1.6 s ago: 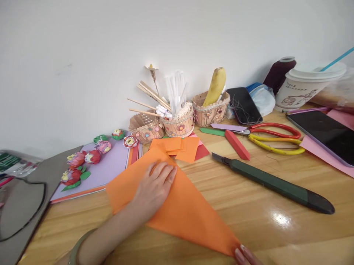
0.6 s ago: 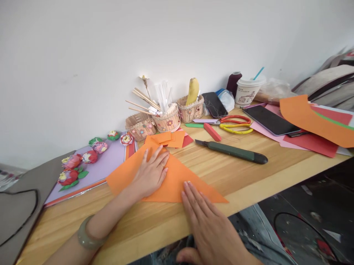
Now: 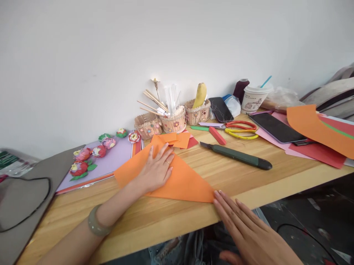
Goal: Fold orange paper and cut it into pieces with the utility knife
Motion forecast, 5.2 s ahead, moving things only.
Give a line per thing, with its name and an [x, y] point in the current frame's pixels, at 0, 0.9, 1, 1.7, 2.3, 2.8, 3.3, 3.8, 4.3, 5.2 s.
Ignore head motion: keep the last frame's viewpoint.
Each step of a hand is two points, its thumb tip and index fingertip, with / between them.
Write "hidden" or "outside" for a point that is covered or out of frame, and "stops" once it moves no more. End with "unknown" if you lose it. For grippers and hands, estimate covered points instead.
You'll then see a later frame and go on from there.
large orange paper sheet: [169, 180] [162, 173] [162, 172] [166, 181] [173, 197] [168, 214] [180, 210] [183, 201] [176, 201] [181, 184]
stack of small colored paper pieces: [175, 140] [175, 140] [175, 140] [175, 140] [175, 140] [175, 140] [175, 140] [168, 138] stops
left hand: [170, 165]/[175, 155] [186, 245]/[180, 196] [161, 231]/[160, 194] [128, 216]/[129, 193] [134, 239]/[140, 217] [103, 193]/[110, 192] [142, 217]/[162, 212] [147, 208]/[166, 201] [138, 204]/[156, 199] [131, 212]/[145, 208]
right hand: [224, 241]/[215, 202] [223, 230]/[212, 203] [224, 230]/[212, 203] [222, 206]/[213, 194] [177, 179]/[180, 178] [210, 161]/[198, 158] [224, 191]/[205, 198] [175, 144]/[175, 138] [199, 167]/[189, 166] [212, 199]/[207, 199]

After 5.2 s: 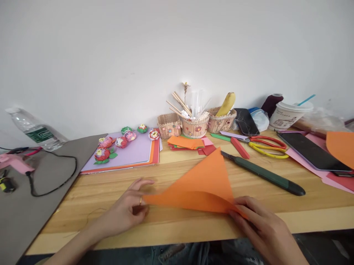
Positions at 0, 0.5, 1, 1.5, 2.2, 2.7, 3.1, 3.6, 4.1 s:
left hand: [147, 207]/[161, 206] [160, 190]/[158, 195] [159, 191]/[157, 191] [159, 191]/[156, 192] [158, 193]/[156, 189] [159, 190]/[156, 184] stops
right hand: [234, 213]/[227, 212] [229, 202]/[230, 206] [229, 206]/[231, 210] [230, 205]/[239, 217] [237, 216]/[237, 226] [233, 210]/[238, 221] [233, 208]/[243, 222] [233, 210]/[243, 223] [238, 210]/[232, 196]

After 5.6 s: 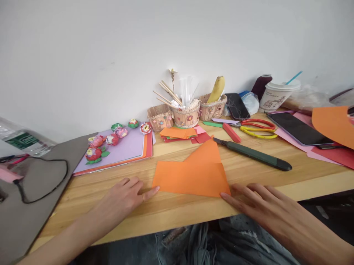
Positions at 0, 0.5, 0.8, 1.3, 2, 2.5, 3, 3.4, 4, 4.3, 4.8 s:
dark green utility knife: [253, 155] [253, 155] [253, 155] [253, 155] [255, 151] [269, 172] [265, 168] [269, 175] [276, 184] [279, 187] [275, 189]
left hand: [134, 192]/[158, 189] [134, 190]/[155, 189] [136, 191]/[155, 189] [135, 190]/[151, 195] [210, 190]/[214, 166] [211, 184]/[215, 153] [211, 183]/[211, 153] [210, 183]/[217, 160] [215, 190]/[225, 169] [216, 192]/[224, 169] unknown
right hand: [264, 210]/[226, 195] [258, 205]/[231, 198] [202, 207]/[189, 194] [289, 203]/[257, 196] [252, 154]/[242, 144] [259, 170]/[262, 179] [244, 165]/[251, 165] [249, 174]/[243, 166] [260, 189]/[244, 173] [262, 192]/[246, 175] [254, 193]/[238, 175]

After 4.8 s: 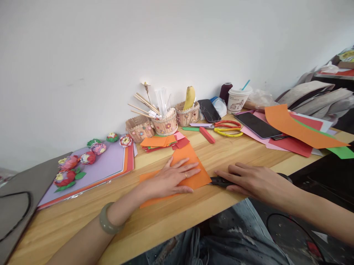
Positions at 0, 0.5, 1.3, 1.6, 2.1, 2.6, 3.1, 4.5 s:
large orange paper sheet: [178, 177] [178, 177] [192, 169] [194, 169] hidden hidden hidden [190, 169]
dark green utility knife: [243, 181] [239, 184] [257, 173] [257, 174] [255, 176] [249, 178] [245, 181] [225, 186]
right hand: [227, 188]/[214, 173] [225, 190]/[213, 175] [237, 178]/[233, 170] [237, 178]/[233, 171] [237, 180]/[232, 173] [232, 182]/[229, 174] [228, 184]/[233, 179] [210, 192]/[215, 186]

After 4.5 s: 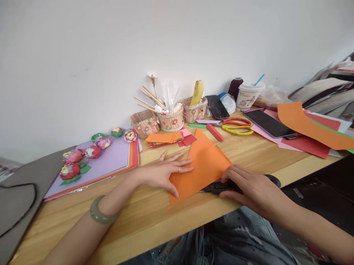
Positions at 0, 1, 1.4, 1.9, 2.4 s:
dark green utility knife: [238, 186] [225, 188] [219, 189] [203, 197] [248, 154]
left hand: [181, 198]/[195, 169] [180, 196]/[194, 168] [180, 185]/[195, 171] [180, 183]/[195, 170] [182, 186]/[187, 157]
right hand: [220, 191]/[225, 185] [208, 194]/[214, 187] [202, 196]/[208, 189] [187, 206]/[195, 198] [234, 155]/[242, 151]

